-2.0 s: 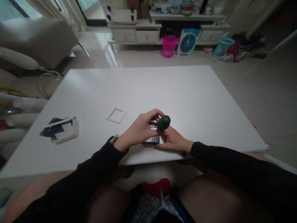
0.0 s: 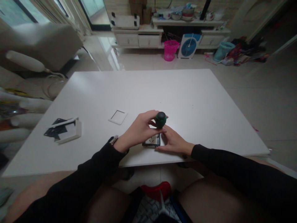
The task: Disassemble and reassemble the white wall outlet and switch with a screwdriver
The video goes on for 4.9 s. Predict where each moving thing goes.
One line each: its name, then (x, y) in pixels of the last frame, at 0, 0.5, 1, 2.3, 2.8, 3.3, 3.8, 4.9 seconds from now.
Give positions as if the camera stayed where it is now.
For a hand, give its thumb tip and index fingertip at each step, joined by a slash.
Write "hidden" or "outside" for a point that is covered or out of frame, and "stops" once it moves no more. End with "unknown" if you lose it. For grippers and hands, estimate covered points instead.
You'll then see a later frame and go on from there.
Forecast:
green-handled screwdriver: (160, 121) (165, 126) (164, 124) (137, 99) (143, 110) (143, 110) (144, 105) (156, 114)
small metal screw: (139, 121) (139, 121) (139, 121) (139, 121) (141, 122) (144, 122) (146, 122) (158, 132)
left hand: (167, 131)/(167, 120) (169, 133)/(169, 127) (159, 131)/(172, 123) (142, 110)/(140, 100) (148, 116)/(146, 110) (148, 115)/(146, 109) (151, 114)/(147, 105) (165, 126)/(160, 114)

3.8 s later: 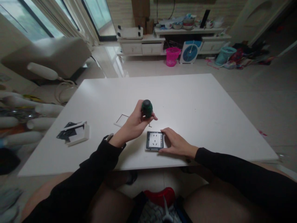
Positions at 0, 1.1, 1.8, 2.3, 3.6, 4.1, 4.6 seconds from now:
green-handled screwdriver: (148, 110) (159, 118) (159, 117) (157, 114) (133, 121) (135, 120) (137, 119)
small metal screw: (150, 126) (161, 136) (163, 135) (162, 134) hidden hidden hidden
left hand: (154, 118)/(150, 110) (168, 130)/(163, 119) (165, 129)/(167, 109) (163, 126)/(163, 104) (142, 130)/(135, 109) (143, 130)/(137, 109) (144, 129)/(138, 108)
right hand: (159, 152)/(158, 133) (160, 137)/(160, 139) (161, 138)/(161, 140) (159, 141)/(161, 137) (161, 151)/(161, 131) stops

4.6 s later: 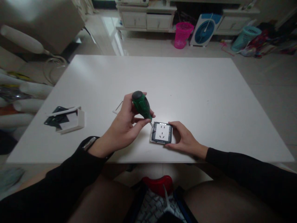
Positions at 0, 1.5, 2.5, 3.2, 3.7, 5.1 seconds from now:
green-handled screwdriver: (143, 108) (155, 106) (159, 113) (153, 113) (153, 110) (150, 114)
left hand: (152, 122)/(146, 94) (158, 120)/(158, 96) (159, 124)/(166, 107) (164, 125)/(160, 114) (158, 123)/(161, 118) (162, 124)/(158, 112)

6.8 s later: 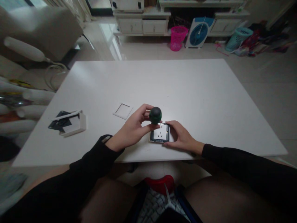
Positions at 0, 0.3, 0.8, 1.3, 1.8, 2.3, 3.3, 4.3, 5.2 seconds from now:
green-handled screwdriver: (155, 116) (151, 116) (157, 112) (150, 114) (149, 119) (152, 113) (150, 117) (152, 118) (130, 94)
left hand: (162, 126)/(156, 114) (161, 124)/(158, 120) (159, 122)/(158, 117) (161, 123)/(154, 115) (160, 127)/(157, 116) (155, 124)/(158, 112) (158, 126)/(159, 109) (156, 126)/(160, 113) (143, 107)/(140, 89)

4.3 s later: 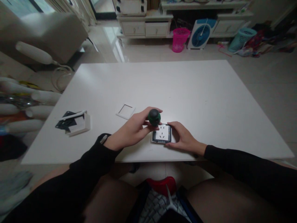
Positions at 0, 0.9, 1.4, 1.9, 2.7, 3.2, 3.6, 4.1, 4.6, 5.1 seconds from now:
green-handled screwdriver: (155, 118) (136, 96) (162, 120) (148, 121) (138, 121) (138, 125) stops
white square cover frame: (126, 111) (126, 111) (126, 111) (126, 111) (126, 111) (127, 110) (130, 111) (162, 126) (172, 121) (167, 130)
left hand: (158, 127)/(162, 114) (146, 107)/(143, 90) (157, 136)/(154, 123) unknown
right hand: (166, 145)/(166, 123) (166, 144)/(166, 124) (166, 146)/(167, 123) (167, 143)/(167, 123) (168, 140)/(168, 122) (168, 140)/(168, 122) (168, 141)/(168, 123) (173, 135)/(170, 126) (180, 129)/(179, 131) (175, 134)/(175, 121)

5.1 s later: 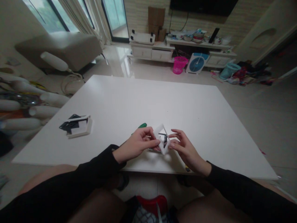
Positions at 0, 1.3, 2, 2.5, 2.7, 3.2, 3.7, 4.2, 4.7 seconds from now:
left hand: (162, 142)/(154, 141) (152, 152)/(156, 135) (152, 152)/(155, 135) (152, 152)/(155, 136) (152, 152)/(157, 133) (153, 151)/(156, 138) (153, 151)/(157, 136) (152, 151)/(157, 134) (152, 151)/(156, 133)
right hand: (169, 145)/(170, 133) (164, 153)/(159, 136) (164, 152)/(160, 134) (163, 152)/(160, 133) (163, 152)/(159, 132) (163, 152)/(160, 133) (163, 153)/(159, 132) (163, 153)/(160, 135) (162, 153)/(159, 136)

